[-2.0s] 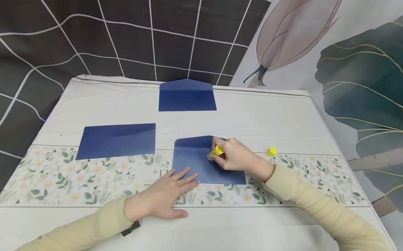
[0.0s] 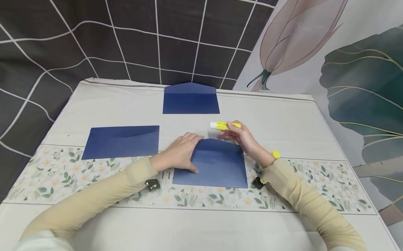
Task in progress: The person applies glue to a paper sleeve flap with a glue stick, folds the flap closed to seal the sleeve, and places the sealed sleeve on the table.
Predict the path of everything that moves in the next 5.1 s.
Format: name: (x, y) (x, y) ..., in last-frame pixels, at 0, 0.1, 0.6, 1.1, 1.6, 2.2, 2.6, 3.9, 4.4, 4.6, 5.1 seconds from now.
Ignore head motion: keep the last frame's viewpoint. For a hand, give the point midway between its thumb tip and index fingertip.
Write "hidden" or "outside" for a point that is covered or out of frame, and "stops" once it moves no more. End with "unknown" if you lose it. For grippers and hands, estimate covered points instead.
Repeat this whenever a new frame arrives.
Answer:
yellow glue stick: (224, 126) (223, 126) (222, 131) (221, 140) (221, 143) (222, 145) (221, 145) (231, 146) (231, 146) (231, 147) (233, 148)
left hand: (204, 155) (204, 155) (204, 158) (206, 163) (212, 170) (214, 173) unknown
right hand: (230, 124) (228, 125) (224, 129) (224, 138) (222, 142) (224, 144) (223, 144) (233, 145) (233, 145) (233, 145) (235, 148)

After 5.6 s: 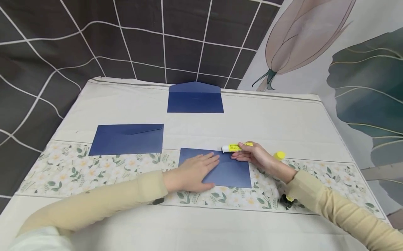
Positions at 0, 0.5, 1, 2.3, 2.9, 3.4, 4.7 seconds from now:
left hand: (220, 173) (228, 176) (232, 176) (209, 173) (190, 170) (188, 164) (224, 175)

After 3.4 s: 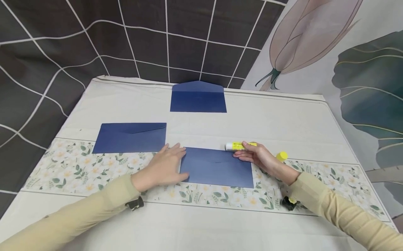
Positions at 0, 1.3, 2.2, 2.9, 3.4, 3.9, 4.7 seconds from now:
yellow glue stick: (240, 146) (240, 147) (247, 140) (245, 148) (245, 148) (248, 144) (243, 147)
left hand: (191, 163) (227, 175) (232, 173) (197, 170) (189, 167) (195, 154) (240, 176)
right hand: (242, 145) (242, 145) (250, 139) (249, 147) (250, 147) (253, 143) (247, 145)

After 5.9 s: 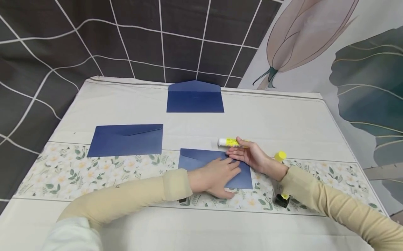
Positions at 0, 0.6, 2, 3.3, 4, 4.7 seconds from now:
blue paper envelope: (215, 168) (215, 168) (214, 169) (183, 149) (130, 137) (126, 142)
yellow glue stick: (232, 142) (232, 143) (237, 140) (251, 137) (250, 139) (250, 142)
left hand: (240, 183) (206, 173) (189, 157) (158, 133) (99, 123) (97, 127)
right hand: (237, 141) (237, 141) (240, 139) (259, 137) (258, 139) (258, 142)

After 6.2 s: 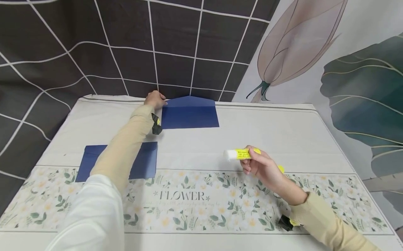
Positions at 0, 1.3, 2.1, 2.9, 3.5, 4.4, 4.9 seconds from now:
blue paper envelope: (190, 114) (202, 142) (204, 182) stops
yellow glue stick: (243, 154) (245, 146) (249, 165) (251, 174) (248, 164) (235, 163) (220, 163)
left hand: (168, 101) (177, 121) (178, 157) (193, 208) (195, 209) stops
right hand: (250, 154) (252, 148) (253, 167) (256, 178) (249, 165) (236, 166) (219, 166)

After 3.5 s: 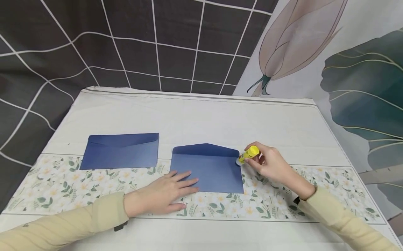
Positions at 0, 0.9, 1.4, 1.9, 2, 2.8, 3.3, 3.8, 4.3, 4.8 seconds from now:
yellow glue stick: (247, 155) (235, 155) (220, 154) (204, 153) (200, 152) (178, 150) (176, 152) (187, 156) (207, 156) (230, 157)
right hand: (249, 157) (236, 158) (220, 158) (204, 156) (200, 156) (177, 154) (176, 157) (186, 160) (205, 158) (229, 160)

